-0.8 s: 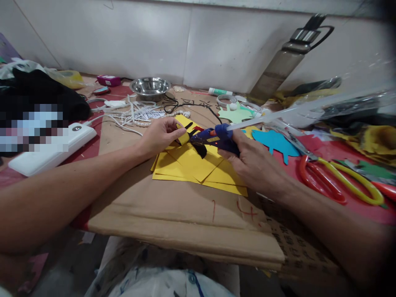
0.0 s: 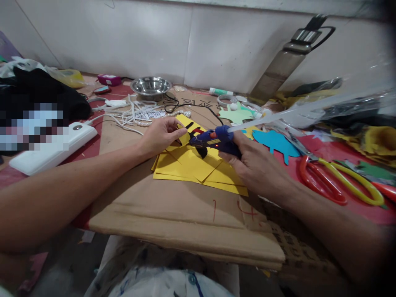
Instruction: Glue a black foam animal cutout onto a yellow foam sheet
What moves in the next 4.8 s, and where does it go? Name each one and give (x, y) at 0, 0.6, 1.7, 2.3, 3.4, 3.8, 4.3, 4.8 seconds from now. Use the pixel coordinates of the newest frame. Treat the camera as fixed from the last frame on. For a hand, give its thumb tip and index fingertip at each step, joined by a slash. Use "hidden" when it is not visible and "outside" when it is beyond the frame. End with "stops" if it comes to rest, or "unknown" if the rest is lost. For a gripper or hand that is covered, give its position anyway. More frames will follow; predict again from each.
blue hot glue gun: (218, 139) (216, 139) (224, 139) (227, 139) (229, 138) (231, 137) (225, 140) (225, 141)
left hand: (189, 131)/(186, 134) (189, 131)/(187, 134) (190, 131)/(186, 135) (189, 131)/(186, 135) (191, 140)/(184, 146) (194, 143)/(190, 146) (191, 135)/(188, 139) (193, 137)/(188, 142)
right hand: (221, 152)/(219, 144) (218, 153)/(216, 145) (224, 152)/(222, 143) (227, 153)/(223, 140) (231, 152)/(227, 138) (232, 150)/(229, 137) (225, 153)/(221, 137) (226, 154)/(218, 140)

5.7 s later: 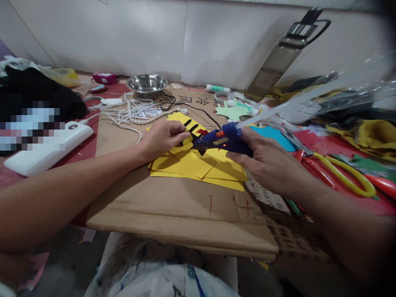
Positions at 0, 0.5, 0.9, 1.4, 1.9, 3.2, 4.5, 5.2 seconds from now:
blue hot glue gun: (224, 138) (223, 136) (225, 137) (226, 137) (228, 138) (226, 143) (231, 142) (233, 144)
left hand: (189, 134)/(185, 139) (190, 135)/(185, 140) (190, 139)/(186, 144) (191, 144)/(191, 145) (191, 144)/(191, 145) (193, 147)/(191, 147) stops
right hand: (226, 151)/(222, 143) (225, 150)/(219, 136) (228, 151)/(224, 143) (229, 151)/(226, 145) (231, 152)/(224, 141) (229, 156)/(224, 144) (235, 155)/(236, 151) (237, 157)/(233, 145)

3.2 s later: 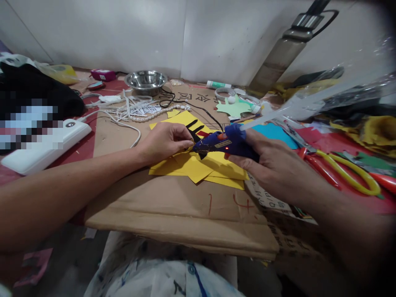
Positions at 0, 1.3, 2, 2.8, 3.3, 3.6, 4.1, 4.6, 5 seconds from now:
blue hot glue gun: (226, 140) (231, 139) (234, 142) (231, 143) (234, 143) (235, 142) (236, 141) stops
left hand: (192, 145)/(191, 145) (193, 146)/(192, 147) (193, 147)/(192, 146) (193, 145)/(191, 146) (193, 145)/(191, 146) (193, 145)/(192, 146) (194, 148)/(193, 148) (193, 153)/(196, 155) (194, 155)/(195, 158)
right hand: (229, 153)/(224, 142) (235, 153)/(236, 149) (237, 155)/(234, 143) (234, 156)/(231, 149) (237, 156)/(234, 151) (240, 155)/(238, 151) (239, 154)/(237, 140) (241, 156)/(239, 145) (241, 156)/(239, 143)

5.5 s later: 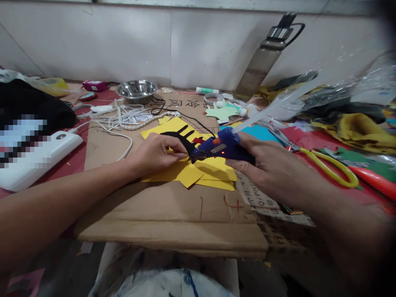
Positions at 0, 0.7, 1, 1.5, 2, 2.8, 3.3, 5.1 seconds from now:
blue hot glue gun: (222, 146) (222, 146) (221, 146) (216, 148) (225, 148) (227, 148) (228, 147) (254, 127)
left hand: (184, 156)/(185, 158) (183, 150)/(184, 151) (185, 152)/(185, 152) (187, 151)/(185, 152) (187, 156)/(187, 156) (187, 159)/(189, 161) (188, 160)/(190, 161) (185, 183)/(189, 162)
right hand: (225, 157)/(219, 141) (224, 157)/(218, 146) (223, 158)/(217, 146) (220, 160)/(218, 156) (231, 159)/(232, 158) (231, 160)/(234, 159) (231, 159)/(233, 157) (255, 132)/(262, 139)

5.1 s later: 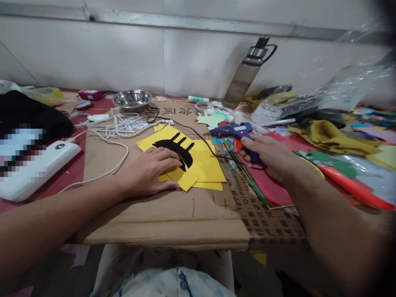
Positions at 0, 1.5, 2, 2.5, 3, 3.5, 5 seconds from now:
black foam animal cutout: (176, 149) (169, 153) (169, 157) (169, 158) (173, 154) (170, 153) (161, 153)
yellow foam sheet: (184, 171) (170, 167) (171, 170) (172, 170) (173, 168) (175, 162) (178, 138)
left hand: (179, 186)/(183, 167) (161, 161)/(158, 154) (165, 169)/(162, 159) (165, 171)/(163, 161) (164, 170)/(161, 160) (150, 155)/(156, 149) (160, 165)/(156, 149)
right hand: (239, 139)/(245, 145) (177, 151)/(174, 155) (179, 153)/(164, 157) (178, 155)/(162, 156) (183, 146)/(170, 147) (185, 147)/(177, 140) (165, 158)/(156, 153)

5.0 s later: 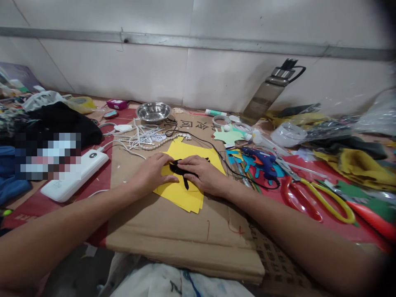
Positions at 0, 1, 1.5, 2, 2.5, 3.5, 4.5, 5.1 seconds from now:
black foam animal cutout: (179, 168) (191, 167) (189, 169) (191, 166) (191, 167) (190, 168) (190, 171) (189, 171)
yellow foam sheet: (197, 155) (202, 174) (196, 178) (202, 174) (196, 176) (192, 176) (202, 179) (190, 183)
left hand: (178, 179)/(174, 163) (178, 179)/(176, 164) (183, 175)/(184, 164) (177, 167)/(179, 158) (178, 171)/(179, 165) (182, 178)/(185, 171) (180, 179)/(182, 165) (173, 169)/(168, 154)
right hand: (183, 174)/(175, 168) (222, 140)/(214, 140) (191, 168)/(189, 165) (275, 153)/(268, 181) (200, 165)/(194, 155) (194, 181)/(195, 164) (285, 116)/(277, 128) (195, 173)/(193, 164)

